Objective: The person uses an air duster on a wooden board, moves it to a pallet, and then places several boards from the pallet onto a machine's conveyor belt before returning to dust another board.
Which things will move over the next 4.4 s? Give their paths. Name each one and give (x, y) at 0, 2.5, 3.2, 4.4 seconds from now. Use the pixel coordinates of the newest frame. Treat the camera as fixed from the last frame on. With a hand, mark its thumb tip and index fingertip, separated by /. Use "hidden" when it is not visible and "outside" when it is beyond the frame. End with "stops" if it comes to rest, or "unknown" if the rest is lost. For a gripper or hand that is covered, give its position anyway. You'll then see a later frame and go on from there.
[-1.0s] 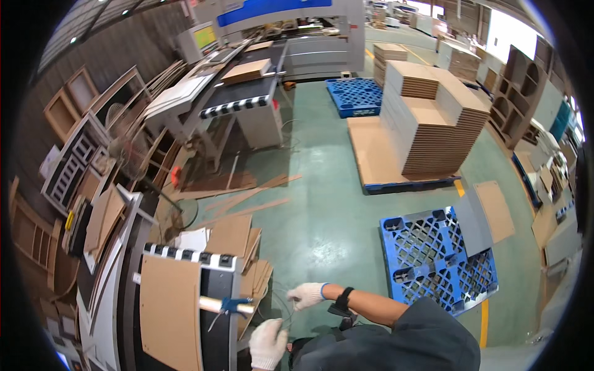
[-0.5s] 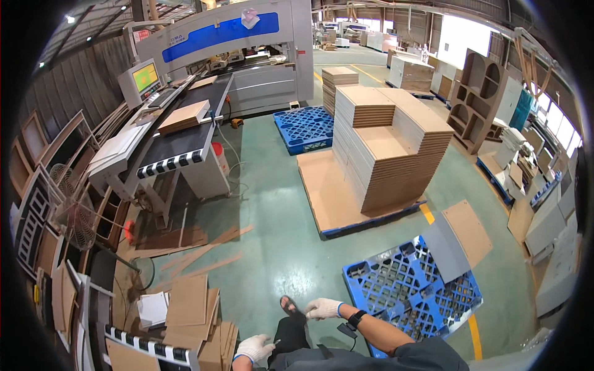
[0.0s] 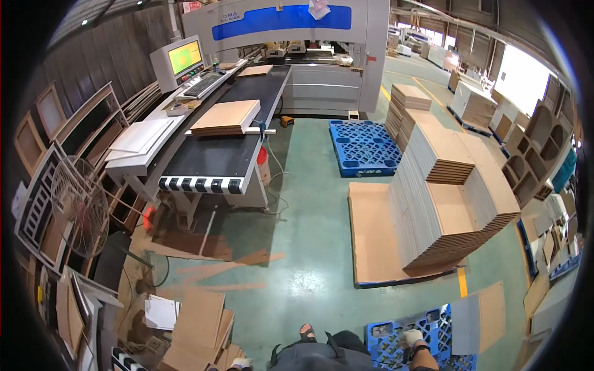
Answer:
plain grooved wooden board: hidden (423, 110) (429, 114) (406, 90)
left hand: (253, 362)/(253, 357) (325, 124)/(323, 125) (405, 118)/(404, 116) (377, 100)/(380, 106)
right hand: (399, 336)/(399, 339) (394, 139)/(392, 142) (422, 143)/(424, 149) (415, 119)/(418, 120)

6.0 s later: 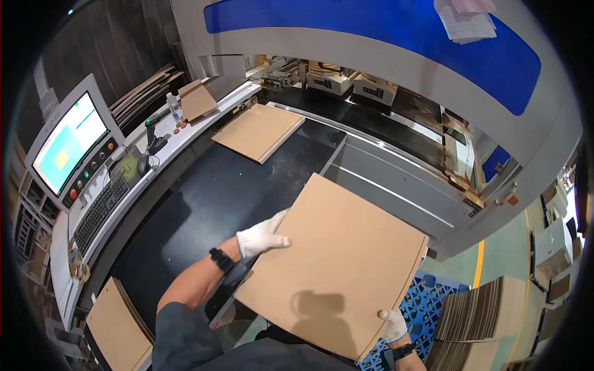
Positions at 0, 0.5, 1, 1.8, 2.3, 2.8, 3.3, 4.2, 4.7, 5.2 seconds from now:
plain grooved wooden board: (336, 262) (370, 195) (372, 159) (332, 132) (308, 117) (297, 97) (286, 93) (293, 98) (286, 95) (286, 94)
wooden board with drilled holes: (258, 132) (258, 132) (260, 132) (237, 146) (214, 175) (214, 202) stops
left hand: (294, 244)/(297, 213) (276, 180)/(270, 166) (305, 136)/(295, 124) (279, 163)/(275, 155) (267, 190)/(260, 182) (258, 227)/(233, 216) (253, 234)/(235, 224) (247, 225)/(232, 215) (253, 229)/(235, 220) (256, 231)/(239, 222)
right hand: (382, 312)/(376, 294) (406, 244)/(406, 230) (406, 215)/(409, 204) (368, 159)/(365, 160) (345, 149)/(350, 150) (305, 139)/(301, 132) (290, 124)/(289, 121) (286, 136)/(284, 127) (290, 133)/(285, 124) (292, 133)/(286, 124)

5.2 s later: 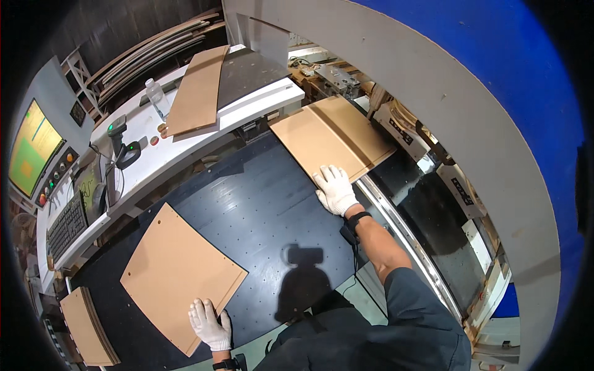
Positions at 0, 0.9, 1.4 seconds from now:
plain grooved wooden board: (331, 139) (294, 166) (294, 166)
wooden board with drilled holes: (182, 276) (173, 288) (185, 318)
left hand: (221, 314)/(204, 300) (194, 347)/(185, 351) outside/(204, 365)
right hand: (319, 191)/(317, 173) (199, 248)/(188, 226) (209, 266)/(213, 259)

